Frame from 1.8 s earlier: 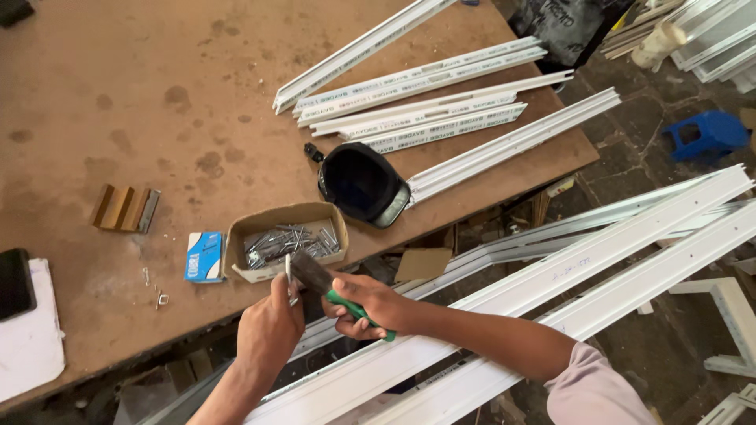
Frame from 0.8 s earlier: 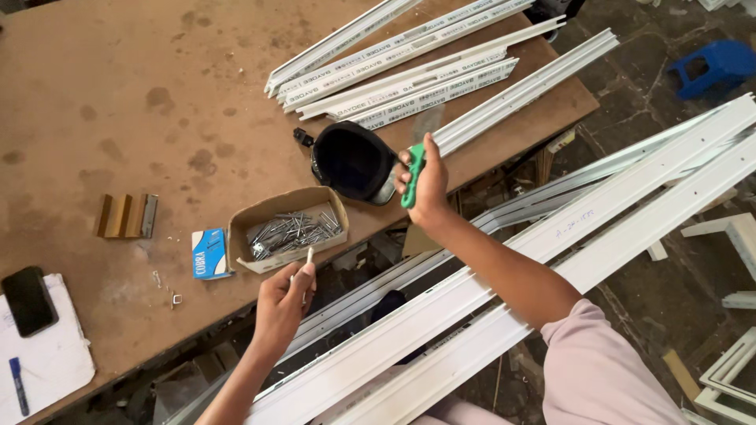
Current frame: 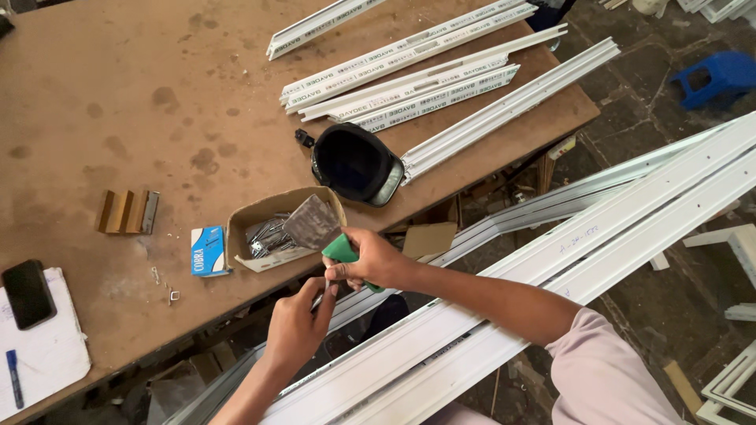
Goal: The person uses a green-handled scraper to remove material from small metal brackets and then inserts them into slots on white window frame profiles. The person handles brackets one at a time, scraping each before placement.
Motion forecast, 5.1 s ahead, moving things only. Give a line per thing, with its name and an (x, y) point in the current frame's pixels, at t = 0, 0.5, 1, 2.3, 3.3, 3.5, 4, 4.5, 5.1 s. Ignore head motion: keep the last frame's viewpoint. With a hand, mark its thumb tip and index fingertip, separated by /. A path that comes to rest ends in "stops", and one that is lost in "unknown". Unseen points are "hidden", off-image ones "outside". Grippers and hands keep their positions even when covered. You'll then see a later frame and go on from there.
green-handled scraper: (332, 240) (346, 239) (348, 243) (346, 243) (347, 240) (345, 242) (341, 244) (346, 238) (350, 234)
small white and metal bracket piece: (325, 287) (326, 293) (329, 294) (325, 288) (331, 278) (331, 278) (328, 283) (327, 279) (319, 273)
left hand: (335, 291)/(326, 290) (336, 293)/(329, 287) (338, 296)/(330, 289) (334, 290)/(324, 289) (325, 294)/(324, 278) (327, 292)/(323, 278) (335, 289)/(325, 289) (329, 289)/(326, 285) (319, 269)/(332, 285)
right hand: (328, 273)/(332, 262) (327, 272)/(337, 260) (330, 273)/(339, 268) (327, 268)/(336, 262) (331, 268)/(341, 253) (332, 271)/(341, 259) (328, 269)/(336, 255) (332, 267)/(340, 252) (333, 261)/(336, 241)

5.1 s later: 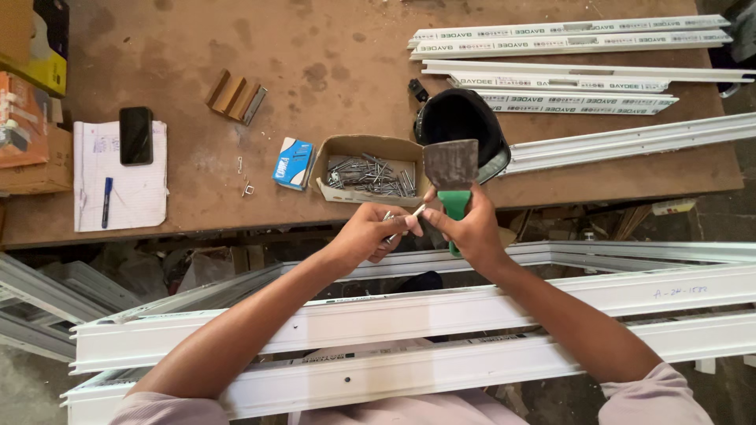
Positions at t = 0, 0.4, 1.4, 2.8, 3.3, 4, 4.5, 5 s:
green-handled scraper: (454, 192) (435, 206) (420, 222) (451, 205) (471, 206) (455, 244) (448, 235) (438, 191)
small white and metal bracket piece: (409, 218) (408, 218) (404, 221) (413, 222) (417, 217) (416, 225) (406, 226) (390, 182)
left hand: (411, 215)/(416, 235) (409, 216)/(410, 237) (408, 226)/(395, 245) (413, 215)/(406, 240) (416, 215)/(421, 238) (418, 234)/(410, 230) (415, 224)/(410, 236) (392, 191)/(394, 199)
right hand: (427, 212)/(436, 194) (420, 217)/(427, 199) (413, 232)/(413, 210) (432, 218)/(439, 193) (433, 218)/(446, 191) (435, 231)/(441, 213) (430, 229)/(436, 210) (425, 200)/(427, 178)

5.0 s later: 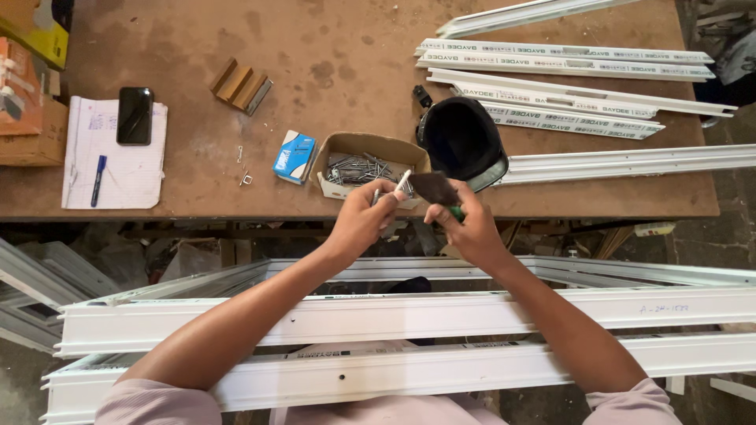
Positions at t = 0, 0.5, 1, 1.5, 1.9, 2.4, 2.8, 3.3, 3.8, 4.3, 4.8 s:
green-handled scraper: (444, 198) (442, 198) (456, 194) (456, 189) (453, 185) (440, 179) (422, 196) (453, 172) (484, 221) (444, 183) (468, 187)
left hand: (400, 196)/(400, 203) (403, 194)/(409, 199) (413, 199)/(410, 202) (409, 196)/(406, 194) (405, 189)/(401, 186) (404, 190)/(403, 198) (405, 190)/(402, 196) stops
right hand: (431, 207)/(434, 185) (436, 203)/(429, 207) (460, 194)/(448, 196) (453, 192)/(451, 201) (445, 194)/(446, 199) (443, 189)/(437, 176) (427, 206)/(427, 186) (454, 188)/(458, 175) (463, 198)/(463, 184) (454, 195)/(461, 194) (456, 197)/(453, 194)

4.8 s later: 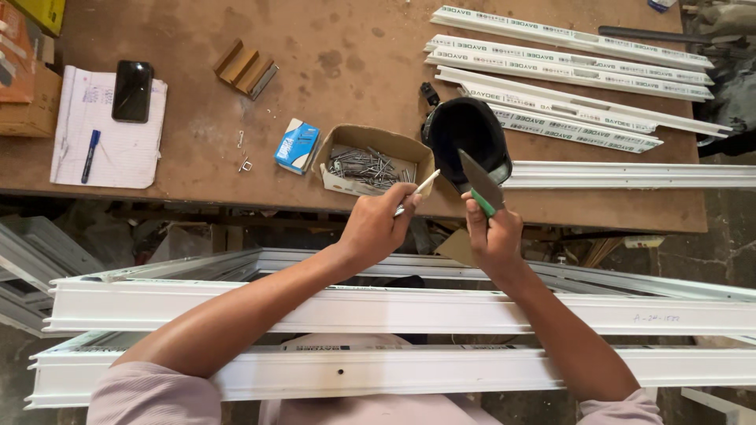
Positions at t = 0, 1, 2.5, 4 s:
green-handled scraper: (481, 192) (461, 198) (450, 202) (420, 213)
small white and metal bracket piece: (422, 187) (423, 193) (405, 188) (375, 167)
left hand: (417, 201)/(416, 192) (420, 204)/(419, 197) (401, 191)/(405, 198) (380, 176)/(373, 183)
right hand: (468, 202)/(464, 198) (453, 210)/(453, 205) (441, 212)/(448, 222) (426, 227)/(431, 219)

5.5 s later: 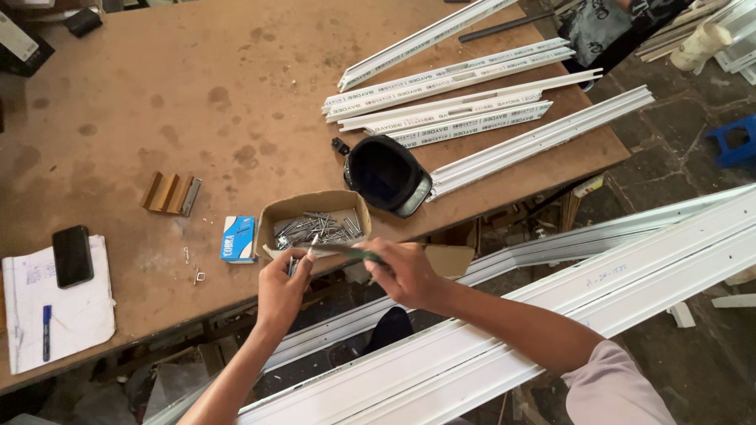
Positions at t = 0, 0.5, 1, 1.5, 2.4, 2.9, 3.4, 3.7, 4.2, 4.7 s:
green-handled scraper: (353, 253) (338, 255) (366, 236) (344, 256) (342, 265) (344, 267) (345, 268) (360, 270) stops
small white and metal bracket piece: (310, 247) (297, 266) (311, 251) (302, 252) (301, 242) (298, 240) (307, 245) (330, 262) stops
left hand: (312, 257)/(313, 261) (312, 263)/(310, 257) (312, 256)/(308, 254) (306, 253)/(307, 254) (305, 254)/(305, 253) (304, 250)/(299, 249) (311, 256)/(305, 250) (331, 275)/(326, 264) (337, 276)/(331, 265) (331, 274)/(328, 263)
right hand: (369, 264)/(360, 244) (361, 268)/(351, 248) (376, 255)/(370, 237) (359, 270)/(358, 257) (352, 283)/(363, 268) (353, 284)/(364, 269) (354, 283)/(354, 260) (358, 284)/(344, 245) (349, 278)/(341, 253) (349, 282)/(340, 261)

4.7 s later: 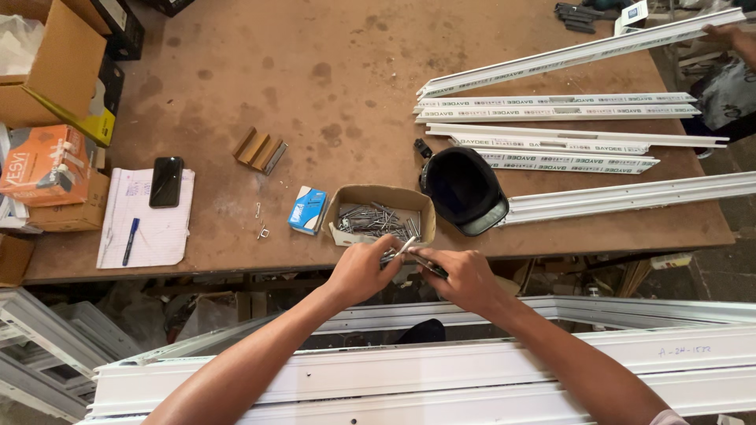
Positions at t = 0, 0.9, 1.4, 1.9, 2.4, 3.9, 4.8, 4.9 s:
green-handled scraper: (428, 264) (430, 266) (427, 263) (436, 253) (446, 255) (445, 259) (434, 269) (424, 279)
left hand: (400, 259)/(399, 248) (400, 259)/(398, 248) (402, 260)/(400, 251) (404, 259)/(400, 249) (409, 264)/(403, 255) (397, 236)/(405, 249) stops
right hand: (416, 272)/(413, 250) (421, 271)/(413, 250) (420, 271)/(414, 243) (429, 259)/(425, 236) (426, 250)/(427, 252) (419, 265)/(420, 250) (423, 271)/(422, 258) (425, 280)/(418, 263)

